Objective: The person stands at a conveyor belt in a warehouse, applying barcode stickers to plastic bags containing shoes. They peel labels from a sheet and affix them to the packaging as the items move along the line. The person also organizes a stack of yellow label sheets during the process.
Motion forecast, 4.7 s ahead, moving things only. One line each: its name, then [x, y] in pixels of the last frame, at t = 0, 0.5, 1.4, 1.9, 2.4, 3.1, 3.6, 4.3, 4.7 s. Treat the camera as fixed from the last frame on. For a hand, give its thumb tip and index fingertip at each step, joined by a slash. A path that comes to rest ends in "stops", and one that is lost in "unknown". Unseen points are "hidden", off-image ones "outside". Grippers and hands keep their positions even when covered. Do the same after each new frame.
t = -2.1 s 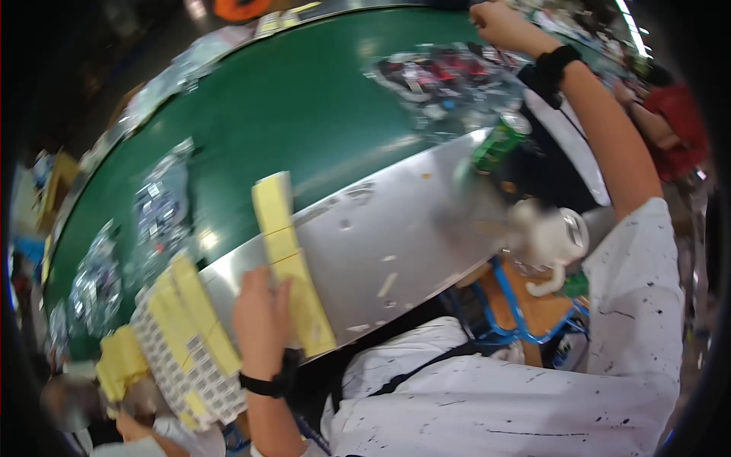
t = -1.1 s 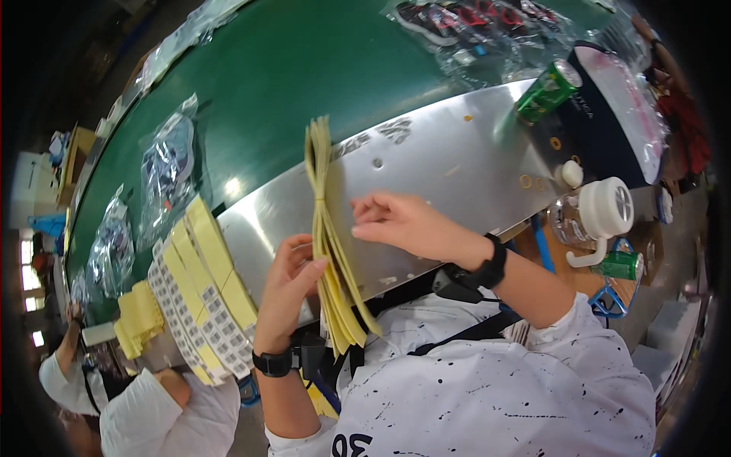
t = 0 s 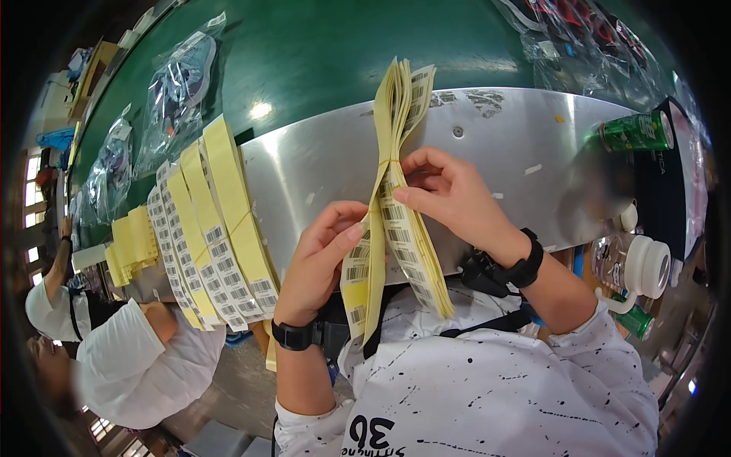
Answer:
left hand: [359, 227]/[370, 212] [362, 226]/[372, 211] [391, 218]/[374, 188] [385, 218]/[377, 188] [403, 221]/[379, 188] [381, 217]/[367, 186] [393, 217]/[374, 186] [395, 214]/[378, 188] [401, 217]/[380, 188]
right hand: [399, 193]/[401, 174] [401, 194]/[403, 179] [396, 203]/[395, 192] [397, 204]/[393, 189] [401, 203]/[394, 188] [416, 213]/[408, 202] [420, 245]/[420, 220] [429, 225]/[424, 218] [419, 237]/[427, 218]

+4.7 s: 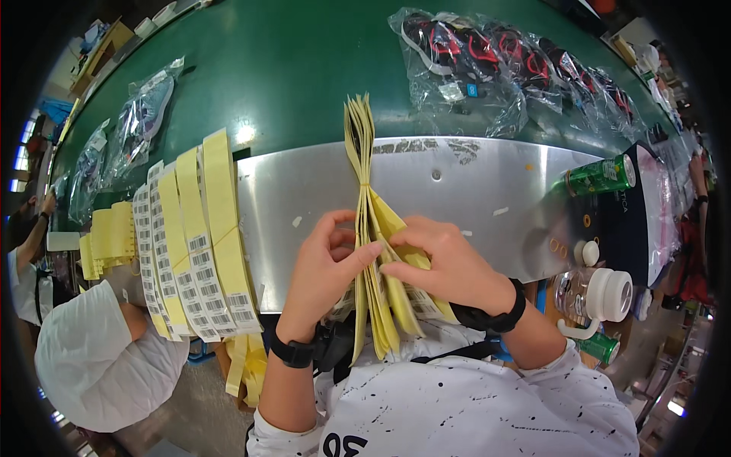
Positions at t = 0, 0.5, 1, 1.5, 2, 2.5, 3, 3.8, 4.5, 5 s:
thick bundle of yellow label strips: [368, 228] [358, 216] [339, 223] [292, 204] [243, 273] [460, 198] [565, 236] [578, 207] stops
thin bundle of barcode label strips: hidden hidden hidden [374, 219] [437, 219] [437, 219] [439, 221] [437, 215] [295, 211] [207, 244]
left hand: [379, 245]/[361, 219] [363, 221]/[335, 193] [340, 198]/[348, 192] [254, 164]/[276, 160] [199, 238]/[212, 175] [533, 207]/[508, 132] [468, 297]/[492, 258] [454, 305]/[481, 264] [289, 297]/[284, 286] [195, 265]/[216, 271]
right hand: [395, 265]/[402, 248] [387, 246]/[387, 237] [404, 258]/[405, 248] [462, 279]/[467, 280] [477, 234]/[481, 212] [482, 319]/[468, 296] [547, 297]/[540, 286] [475, 297]/[466, 291] [276, 100]/[286, 103] [214, 239]/[224, 243]

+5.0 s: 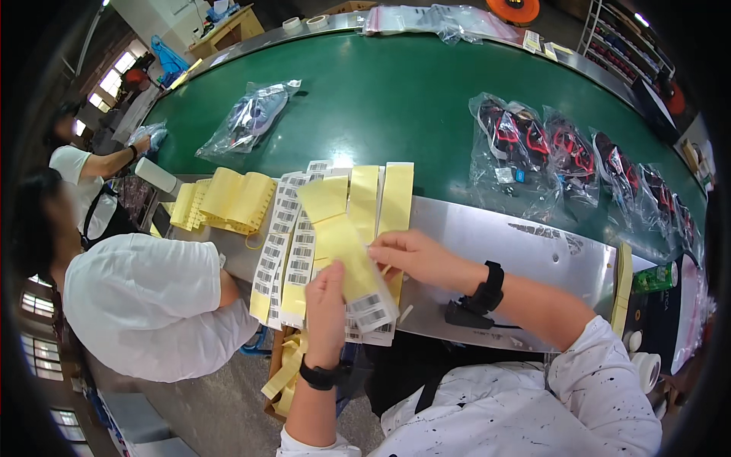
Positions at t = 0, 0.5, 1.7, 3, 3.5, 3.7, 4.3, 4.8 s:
thin bundle of barcode label strips: [345, 251] [398, 255] hidden [465, 265] [437, 229] [352, 234] [441, 244] [441, 244]
yellow backing strip with few labels: hidden hidden hidden [449, 274] [401, 334] [315, 382] [322, 240] [413, 275]
left hand: [340, 264]/[353, 277] [399, 276]/[397, 300] [376, 303]/[372, 285] [450, 294]/[460, 295] [408, 410]/[408, 400] [359, 433]/[344, 414] [347, 278]/[351, 269] [407, 276]/[416, 293]
right hand: [372, 248]/[372, 256] [406, 254]/[407, 267] [409, 265]/[402, 279] [443, 249]/[434, 243] [409, 199]/[393, 210] [335, 222]/[325, 222] [468, 236]/[461, 229] [486, 251]/[481, 252]

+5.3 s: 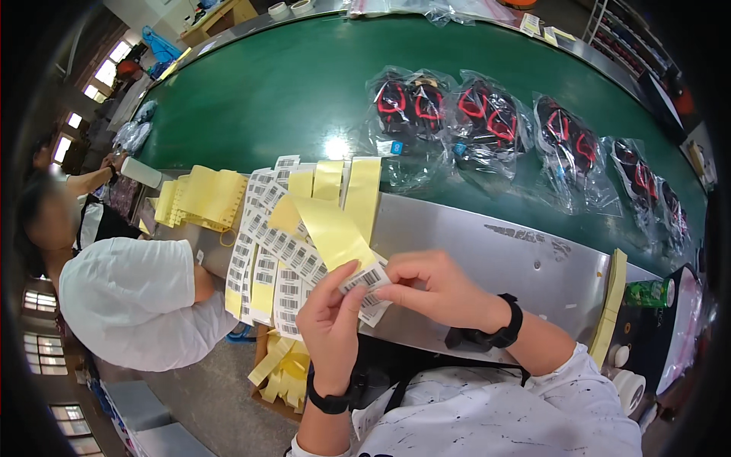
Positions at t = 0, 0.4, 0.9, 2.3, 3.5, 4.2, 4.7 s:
yellow backing strip with few labels: [333, 238] [352, 234] [340, 221] [401, 243] [408, 247] [405, 238] [425, 219]
white barcode sticker: hidden hidden [416, 230] [415, 50] [385, 51] stops
bagged pair of black and red shoes: [568, 146] [568, 146] [568, 146] [568, 146] [568, 146] [560, 137] [589, 131]
left hand: [361, 289]/[349, 262] [366, 291]/[365, 273] [370, 279]/[348, 246] [442, 318]/[429, 289] [315, 139]/[319, 98] [434, 320]/[425, 301] [462, 282]/[457, 257]
right hand: [385, 287]/[385, 283] [397, 278]/[398, 270] [415, 223]/[419, 211] [407, 72]/[409, 74] [401, 55]/[403, 62] [495, 114]/[509, 125] [500, 269]/[493, 254]

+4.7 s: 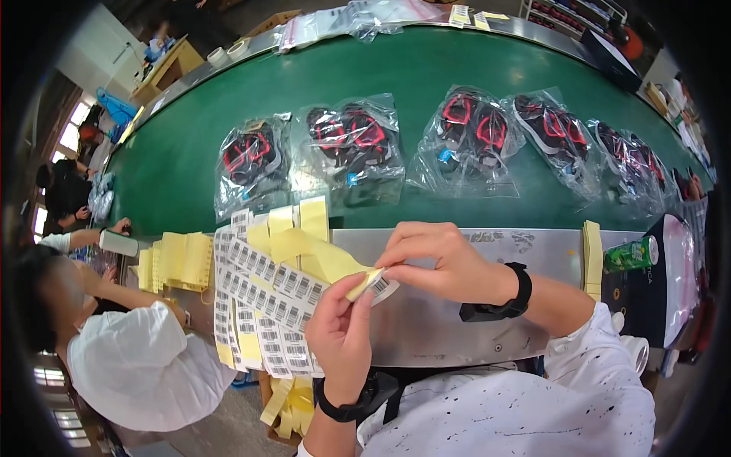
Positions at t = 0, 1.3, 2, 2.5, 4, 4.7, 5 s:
yellow backing strip with few labels: [320, 254] [327, 263] [328, 262] [321, 260] [335, 287] [313, 317] [253, 384]
white barcode sticker: [383, 286] [390, 298] [384, 292] [371, 295] [340, 111] [318, 105] [318, 105]
left hand: [366, 295]/[358, 275] [381, 301]/[380, 285] [377, 301]/[372, 286] [370, 305]/[359, 284] [373, 336]/[357, 316] [336, 374]/[316, 352] [273, 429]/[280, 427]
right hand: [394, 278]/[383, 268] [404, 293]/[401, 287] [403, 298]/[396, 284] [388, 303]/[382, 292] [343, 105]/[345, 104] [331, 187]/[326, 180] [383, 371]/[356, 359]

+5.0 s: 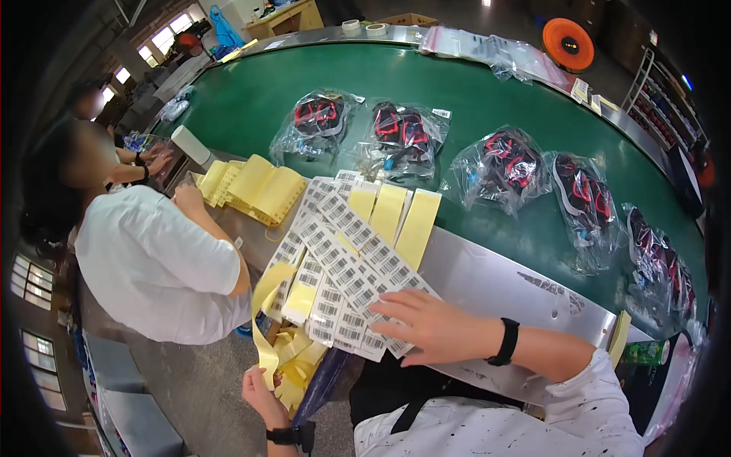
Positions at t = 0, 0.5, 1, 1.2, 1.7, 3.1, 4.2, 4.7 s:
yellow backing strip with few labels: [263, 320] [275, 361] hidden hidden hidden hidden hidden hidden
full strip of barcode labels: [348, 276] [352, 279] [358, 285] [378, 284] [399, 293] [480, 354] [499, 352] [509, 341]
left hand: [258, 370]/[265, 371] [279, 370]/[276, 368] [284, 334]/[282, 325] [311, 311]/[328, 316] [420, 318]/[435, 321] [463, 310]/[463, 295] [479, 330]/[473, 311] [477, 341]/[466, 314]
right hand: [405, 351]/[390, 329] [405, 355]/[407, 349] [398, 351]/[403, 346] [407, 326]/[410, 322] [466, 306]/[450, 300] [504, 314]/[506, 306] [579, 149]/[580, 148] [566, 152]/[567, 150]

